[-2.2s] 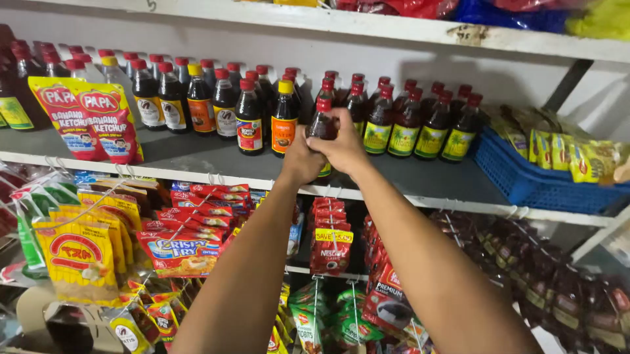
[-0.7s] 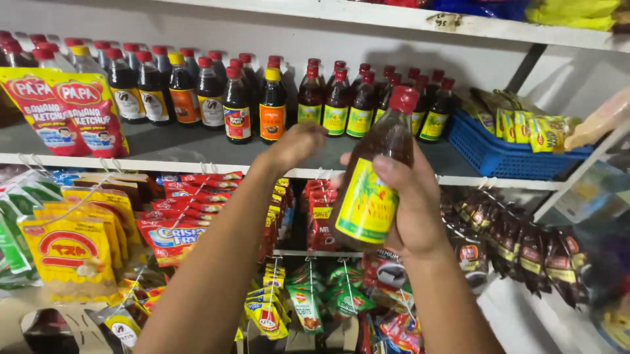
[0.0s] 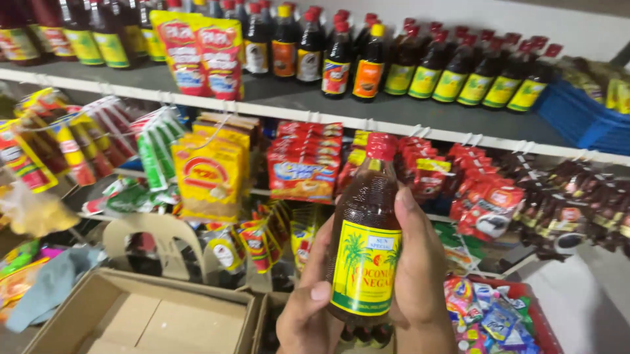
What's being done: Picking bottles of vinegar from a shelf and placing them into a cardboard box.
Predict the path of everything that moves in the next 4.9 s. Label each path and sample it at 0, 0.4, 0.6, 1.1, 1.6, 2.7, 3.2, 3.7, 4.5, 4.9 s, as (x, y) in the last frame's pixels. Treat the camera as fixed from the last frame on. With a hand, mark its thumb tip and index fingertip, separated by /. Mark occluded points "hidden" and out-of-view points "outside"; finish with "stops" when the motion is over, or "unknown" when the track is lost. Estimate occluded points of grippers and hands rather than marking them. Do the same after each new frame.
red-capped coconut vinegar bottle with yellow label: (367, 236) (317, 273) (317, 280) (326, 283) (319, 291) (317, 288) (349, 301) (352, 300) (336, 317) (348, 323)
left hand: (314, 287)/(348, 209) (247, 312)/(299, 249) (254, 325)/(293, 260) outside/(305, 270) outside/(279, 270) outside/(246, 269) (326, 336)/(300, 297) (319, 337)/(318, 291) (318, 314)/(341, 337) (308, 335)/(327, 342)
right hand: (407, 193)/(370, 180) (342, 232)/(313, 220) (342, 241)/(317, 222) (358, 254)/(330, 227) (352, 253)/(321, 227) (330, 259)/(315, 231) (362, 267)/(349, 244) (375, 278)/(357, 256) (327, 309)/(328, 288) (347, 311)/(353, 302)

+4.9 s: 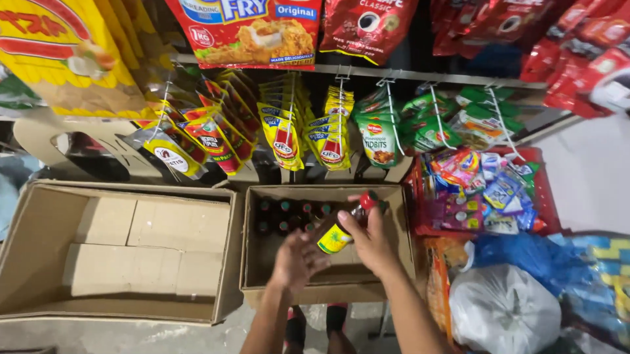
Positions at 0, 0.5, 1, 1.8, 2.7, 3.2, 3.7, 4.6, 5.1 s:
red-capped coconut vinegar bottle with yellow label: (345, 226) (334, 234) (326, 234) (319, 232) (323, 219) (323, 219) (323, 219) hidden hidden
left hand: (294, 232)/(317, 234) (319, 244)/(325, 237) (315, 242)/(322, 235) (313, 237)/(314, 229) (324, 230)/(329, 228) (355, 211)/(364, 216) (493, 238)/(490, 219) outside outside
right hand: (343, 215)/(351, 201) (327, 229)/(330, 218) (318, 235)/(321, 223) (313, 234)/(316, 217) (330, 235)/(331, 225) (355, 216)/(355, 205) (461, 216)/(458, 186) unknown

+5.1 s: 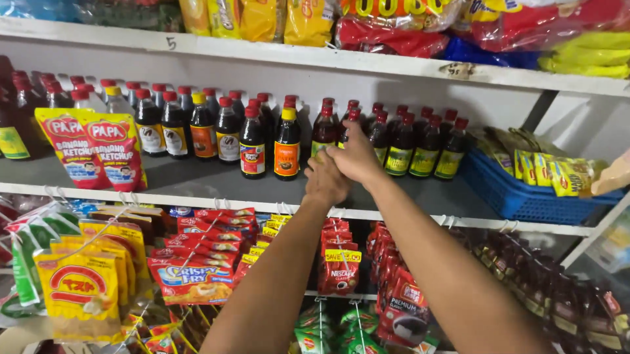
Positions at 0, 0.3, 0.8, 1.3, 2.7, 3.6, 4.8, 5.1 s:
red-capped coconut vinegar bottle with yellow label: (324, 132) (324, 132) (324, 132) (321, 152) (374, 225) outside outside outside
left hand: (352, 177)/(328, 153) (352, 184)/(339, 153) (347, 190)/(335, 165) (348, 190)/(335, 167) (345, 322)/(342, 207) outside outside outside
right hand: (329, 149)/(345, 121) (316, 154)/(340, 120) (310, 172)/(305, 122) (310, 150)/(325, 120) (354, 201)/(360, 183) outside outside outside

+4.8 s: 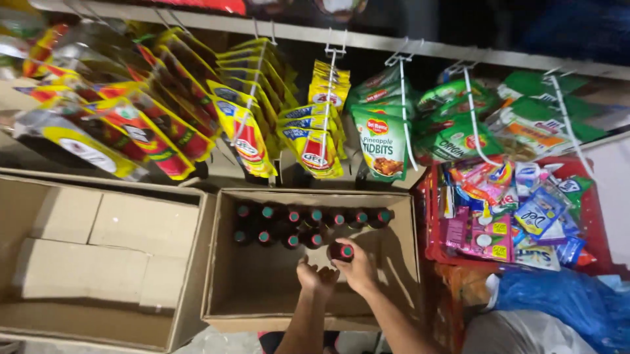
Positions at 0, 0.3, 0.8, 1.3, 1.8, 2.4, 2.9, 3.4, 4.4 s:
left hand: (307, 255)/(318, 260) (302, 255)/(317, 261) (301, 249)/(320, 243) (303, 250)/(322, 247) (348, 256)/(366, 258) (360, 315)/(372, 311) unknown
right hand: (333, 261)/(339, 240) (333, 258)/(338, 237) (330, 253)/(333, 234) (338, 257)/(339, 236) (347, 266)/(354, 257) (345, 311)/(347, 290) unknown

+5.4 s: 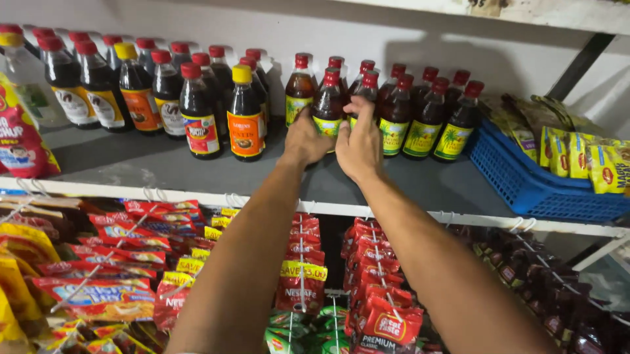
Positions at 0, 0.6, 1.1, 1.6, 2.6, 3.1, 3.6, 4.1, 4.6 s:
red-capped coconut vinegar bottle with yellow label: (328, 106) (333, 137) (334, 130) (321, 138) (222, 259) outside outside outside outside
left hand: (341, 135)/(308, 109) (335, 177)/(326, 145) (325, 189)/(322, 155) (299, 129)/(320, 137) (134, 260)/(223, 225) outside outside outside outside
right hand: (345, 127)/(355, 100) (313, 144)/(334, 120) (322, 145)/(327, 137) (309, 164)/(308, 134) (126, 316)/(177, 234) outside outside outside outside

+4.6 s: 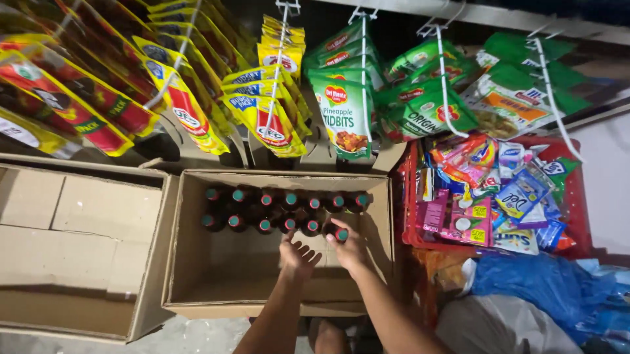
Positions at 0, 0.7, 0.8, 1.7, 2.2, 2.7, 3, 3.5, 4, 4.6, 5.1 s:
left hand: (290, 233)/(299, 240) (286, 234)/(308, 227) (286, 235)/(307, 227) (294, 239)/(315, 241) (320, 224)/(334, 225) outside/(384, 235) unknown
right hand: (326, 236)/(331, 219) (323, 234)/(330, 219) (323, 234)/(329, 218) (327, 251)/(336, 235) (335, 236)/(334, 223) (357, 295)/(370, 219) unknown

